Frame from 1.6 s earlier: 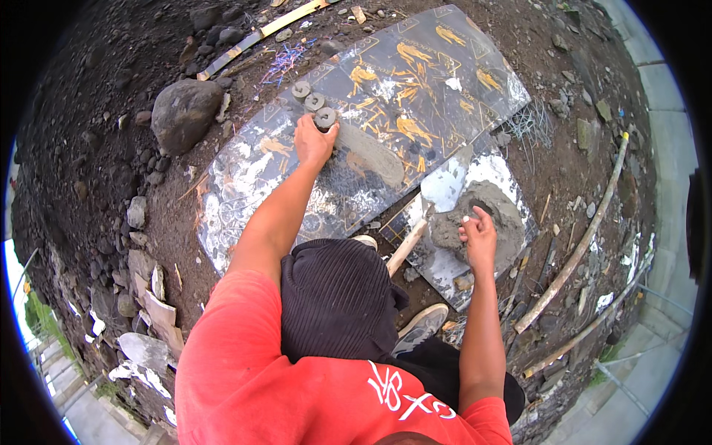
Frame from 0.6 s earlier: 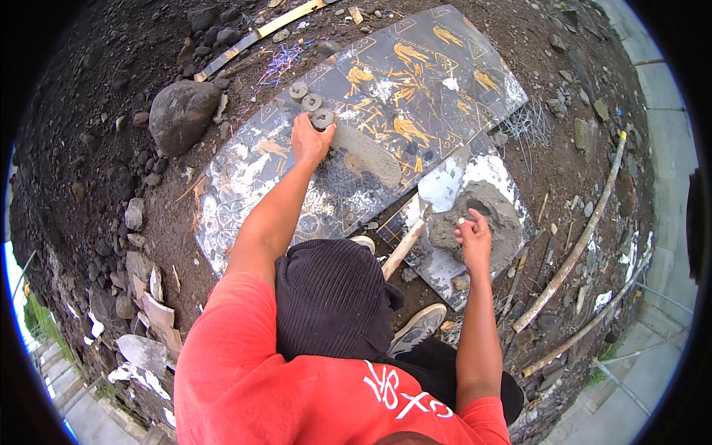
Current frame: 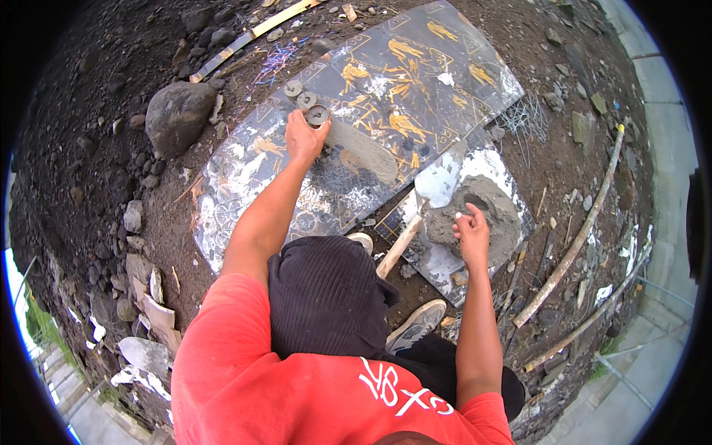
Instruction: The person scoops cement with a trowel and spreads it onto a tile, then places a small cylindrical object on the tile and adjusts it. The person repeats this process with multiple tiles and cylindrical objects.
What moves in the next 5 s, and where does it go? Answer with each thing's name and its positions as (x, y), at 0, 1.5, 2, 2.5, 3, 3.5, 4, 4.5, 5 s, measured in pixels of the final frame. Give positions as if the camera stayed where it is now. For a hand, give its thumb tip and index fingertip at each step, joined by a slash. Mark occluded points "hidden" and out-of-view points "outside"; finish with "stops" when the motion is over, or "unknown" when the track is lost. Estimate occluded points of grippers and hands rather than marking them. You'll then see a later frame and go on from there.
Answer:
small ring mold with orange tape: (317, 116) (306, 104) (378, 147) (427, 191) (454, 205) (427, 204) (422, 249) (464, 411) (446, 377)
left hand: (328, 122)/(304, 113) (318, 110)/(292, 98) (370, 160)/(356, 131) (406, 198)/(420, 174) (448, 108)/(440, 98) (405, 211)/(414, 185) (390, 250)/(379, 214) (433, 406)/(449, 377) (436, 376)/(430, 370)
right hand: (457, 215)/(465, 205) (452, 218)/(460, 208) (483, 207)/(488, 199) (562, 191)/(558, 196) (612, 269)/(609, 269) (495, 431)/(490, 430) outside outside (436, 403)/(433, 400)

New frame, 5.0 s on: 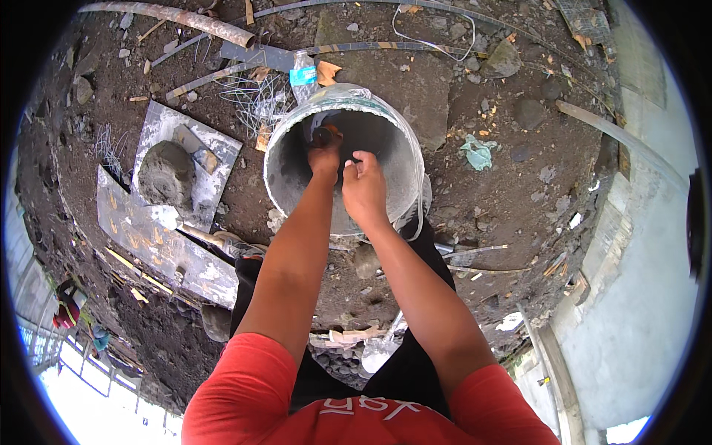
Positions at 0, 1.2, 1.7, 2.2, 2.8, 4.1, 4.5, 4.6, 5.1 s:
left hand: (341, 134)/(337, 140) (345, 136)/(355, 138) (328, 165)/(341, 163) (311, 166)/(335, 182) unknown
right hand: (348, 163)/(356, 157) (369, 141)/(361, 146) (345, 150)/(331, 151) (271, 290)/(292, 213) unknown

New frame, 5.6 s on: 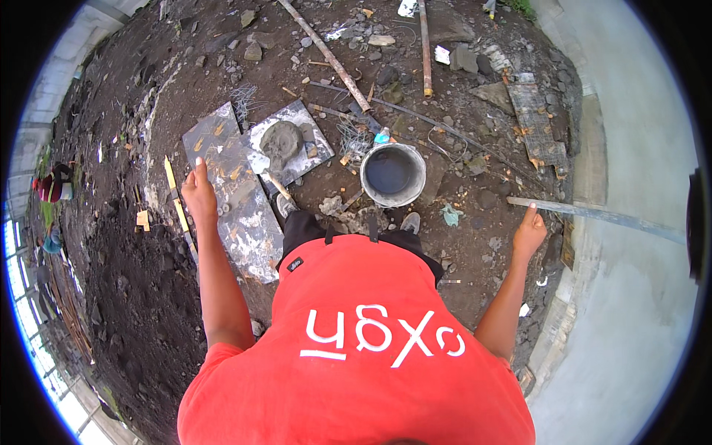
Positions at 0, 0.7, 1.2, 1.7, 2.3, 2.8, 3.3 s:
left hand: (199, 164)/(199, 187) (293, 244)/(292, 240) (339, 247)/(340, 240) (361, 257)/(361, 252) (373, 258)/(368, 250) (371, 254)/(366, 245) (368, 252)/(369, 243)
right hand: (532, 205)/(530, 228) (385, 242)/(379, 234) (385, 275)/(380, 273) (393, 282)/(387, 277) (387, 260)/(383, 254) (380, 257)/(377, 249) (379, 254)/(382, 249)

